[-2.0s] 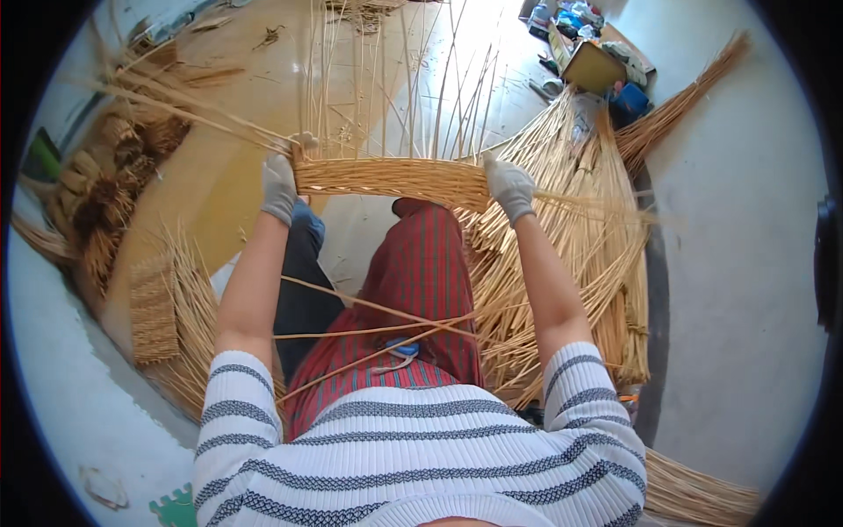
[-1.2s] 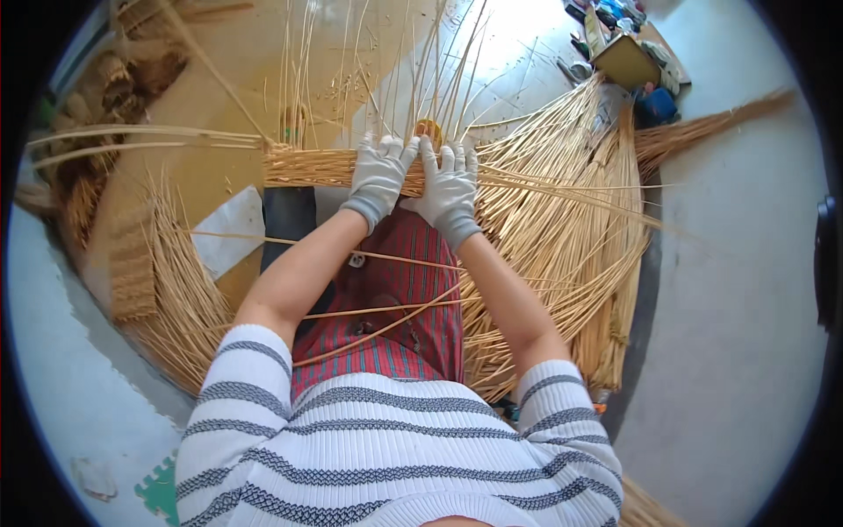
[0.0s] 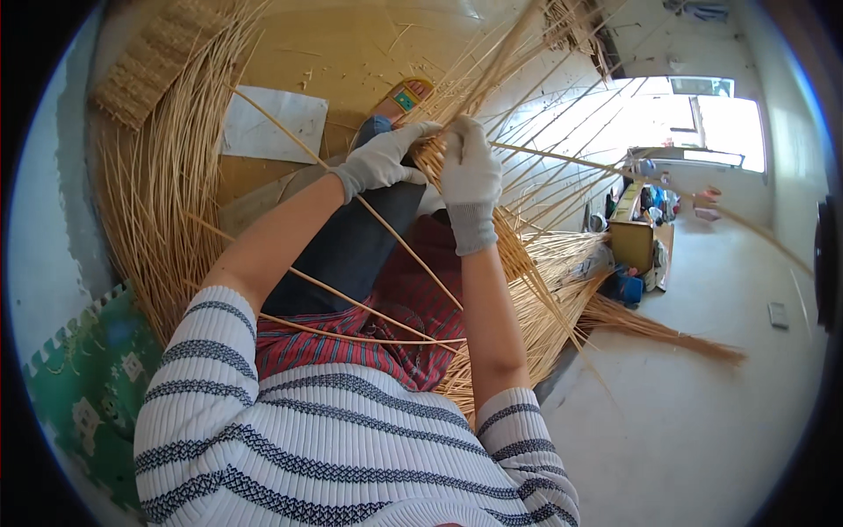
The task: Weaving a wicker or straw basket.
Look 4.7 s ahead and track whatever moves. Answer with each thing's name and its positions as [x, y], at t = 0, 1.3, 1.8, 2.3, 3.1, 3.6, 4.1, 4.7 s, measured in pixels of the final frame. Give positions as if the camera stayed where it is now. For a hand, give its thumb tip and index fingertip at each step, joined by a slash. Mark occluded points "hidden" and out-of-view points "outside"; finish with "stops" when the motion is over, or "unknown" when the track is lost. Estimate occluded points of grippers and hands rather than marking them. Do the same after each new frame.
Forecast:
rectangular wicker basket: [464, 198] [474, 207] [468, 208] [460, 202] [464, 208] [468, 211] [455, 201] [438, 208]
left hand: [424, 179]/[437, 128] [442, 142]/[463, 134] [430, 154]/[443, 146] [440, 153]/[440, 140] [431, 143]/[439, 128] [455, 176]/[460, 158] [456, 169]/[449, 161] [429, 164]/[422, 155]
right hand: [452, 134]/[460, 123] [473, 152]/[461, 149] [481, 195]/[469, 188] [491, 120]/[511, 92] [448, 130]/[442, 169] [507, 227]/[509, 226] [517, 196]/[525, 187] [454, 168]/[489, 152]

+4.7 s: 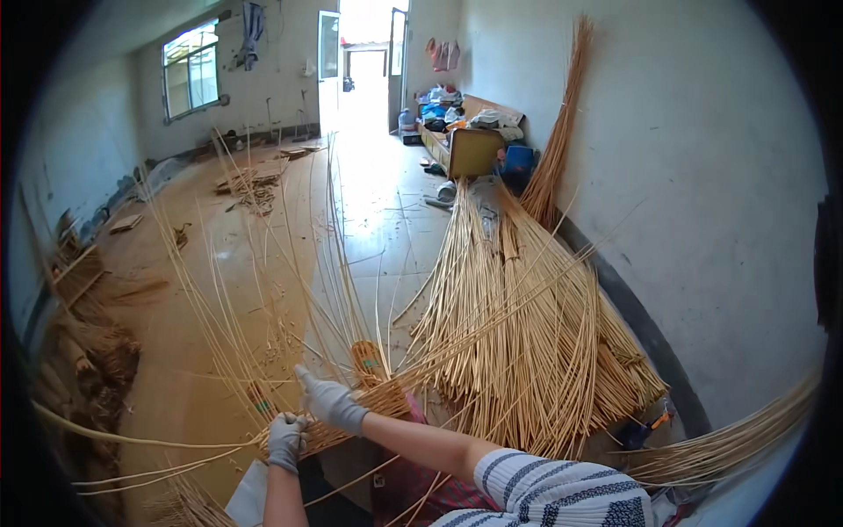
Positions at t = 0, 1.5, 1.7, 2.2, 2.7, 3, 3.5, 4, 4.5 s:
rectangular wicker basket: [345, 419] [353, 401] [327, 417] [334, 414] [331, 416] [326, 417] [331, 415] [326, 416] [337, 414]
left hand: [304, 417]/[294, 422] [339, 383]/[334, 387] [338, 387]/[335, 391] [325, 367]/[312, 369] [378, 375]/[375, 372] [375, 378]/[359, 370] [409, 386]/[381, 354] [405, 384]/[389, 375] [345, 348]/[341, 349]
right hand: [308, 401]/[301, 366] [335, 337]/[331, 311] [354, 361]/[338, 332] [397, 351]/[397, 338] [408, 342]/[411, 333] [397, 333]/[387, 307] [424, 355]/[433, 350] [377, 378]/[361, 384] [382, 367]/[399, 349]

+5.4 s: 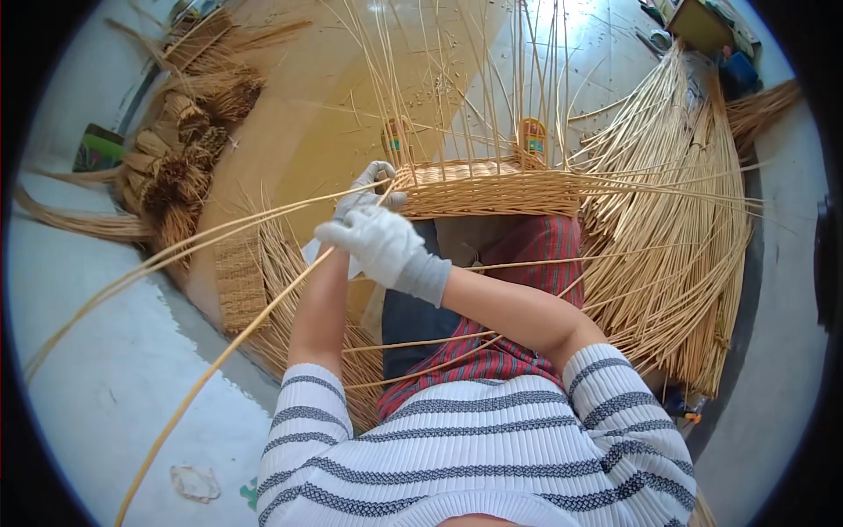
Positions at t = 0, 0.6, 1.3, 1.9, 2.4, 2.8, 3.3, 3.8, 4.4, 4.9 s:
rectangular wicker basket: [485, 191] [462, 189] [469, 189] [470, 188] [470, 189] [475, 186] [470, 187] [472, 192] [469, 187] [465, 186]
left hand: [401, 196]/[397, 180] [399, 198]/[386, 182] [431, 223]/[419, 165] [419, 165]/[434, 136] [471, 164]/[468, 176] [463, 136]/[442, 135] [524, 154]/[514, 169] [537, 190]/[544, 166] [378, 192]/[373, 182] [371, 193]/[380, 166]
right hand: [356, 242]/[331, 227] [476, 154]/[480, 151] [406, 107]/[393, 77] [525, 142]/[518, 140] [516, 103]/[523, 78] [558, 148]/[556, 142] [552, 101]/[559, 78] [584, 175]/[590, 188] [528, 178]/[521, 164] [343, 263]/[327, 257]

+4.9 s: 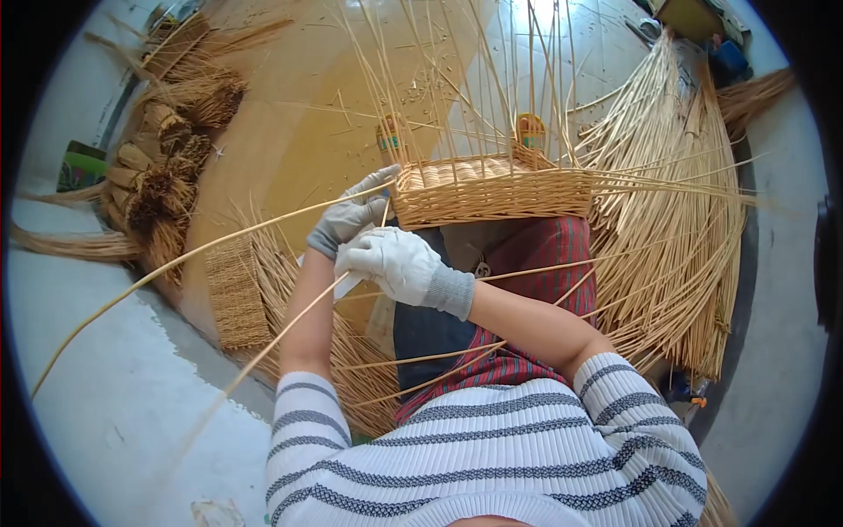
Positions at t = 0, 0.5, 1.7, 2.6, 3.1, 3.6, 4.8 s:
left hand: [389, 200]/[395, 170] [410, 194]/[403, 183] [480, 215]/[472, 169] [541, 198]/[539, 180] [393, 199]/[385, 187] [379, 198]/[378, 189] [433, 175]/[432, 175]
right hand: [365, 277]/[348, 271] [413, 126]/[407, 112] [530, 149]/[535, 123] [604, 145]/[607, 134] [361, 256]/[370, 243] [285, 190]/[259, 186] [501, 169]/[503, 164]

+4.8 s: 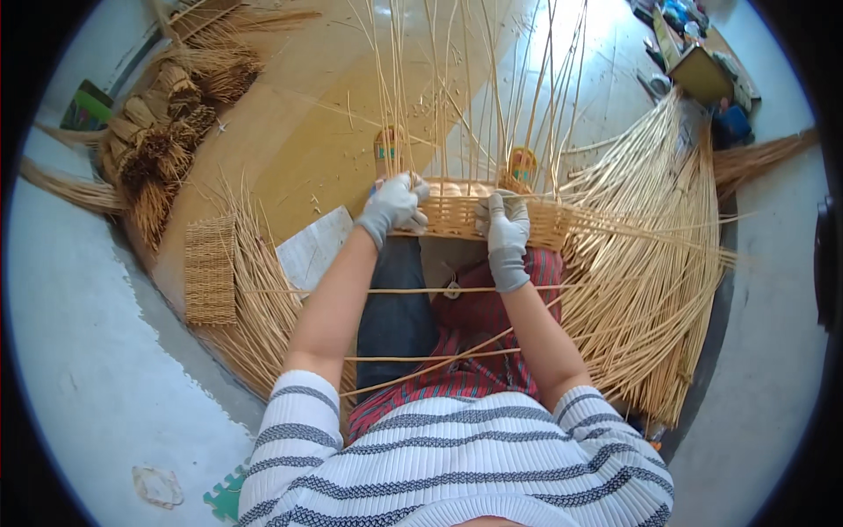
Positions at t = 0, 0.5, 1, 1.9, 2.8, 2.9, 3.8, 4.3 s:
rectangular wicker basket: [468, 211] [477, 213] [469, 216] [481, 213] [466, 211] [464, 212] [483, 219] [471, 208]
few loose wicker strands: [441, 357] [441, 357] [441, 357] [441, 357] [441, 357] [441, 357] [446, 383] [478, 361]
left hand: [426, 189]/[425, 190] [424, 189]/[426, 189] [444, 176]/[428, 187] [482, 180]/[469, 156] [518, 215]/[505, 171] [516, 219]/[511, 173] [246, 277]/[254, 274] [370, 240]/[357, 211]
right hand: [491, 195]/[493, 191] [439, 139]/[445, 82] [491, 202]/[487, 196] [554, 198]/[558, 201] [535, 198]/[534, 191] [538, 194]/[537, 190] [431, 395]/[423, 382] [492, 238]/[512, 168]

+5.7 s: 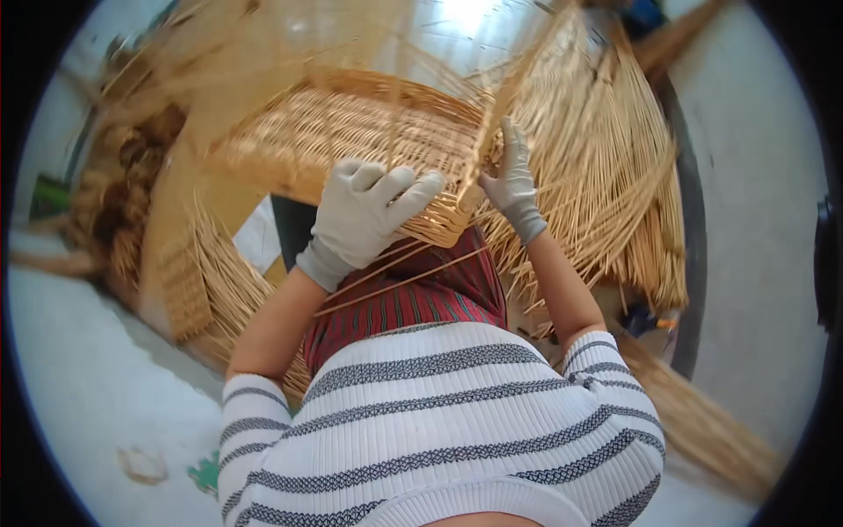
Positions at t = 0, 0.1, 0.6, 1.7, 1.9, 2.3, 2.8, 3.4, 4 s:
rectangular wicker basket: [362, 145] [373, 139] [383, 114] [355, 122] [352, 120] [356, 119] [349, 124] [356, 120] [367, 111]
small hammer: hidden hidden [490, 281] [510, 262] [653, 227] [598, 11] [513, 36] [509, 168] hidden
left hand: [404, 215]/[431, 179] [428, 196]/[452, 153] [411, 135]/[434, 75] [451, 131]/[438, 82] [454, 130]/[445, 83] [462, 130]/[453, 83] [453, 134]/[441, 88] [460, 127]/[464, 79] [250, 135]/[251, 134]
right hand: [482, 165]/[510, 123] [517, 185]/[551, 154] [486, 295]/[485, 293] [515, 260]/[515, 258] [632, 235]/[630, 222] [579, 62]/[567, 63] [532, 70]/[520, 70] [492, 90]/[494, 87] [482, 86]/[478, 85]

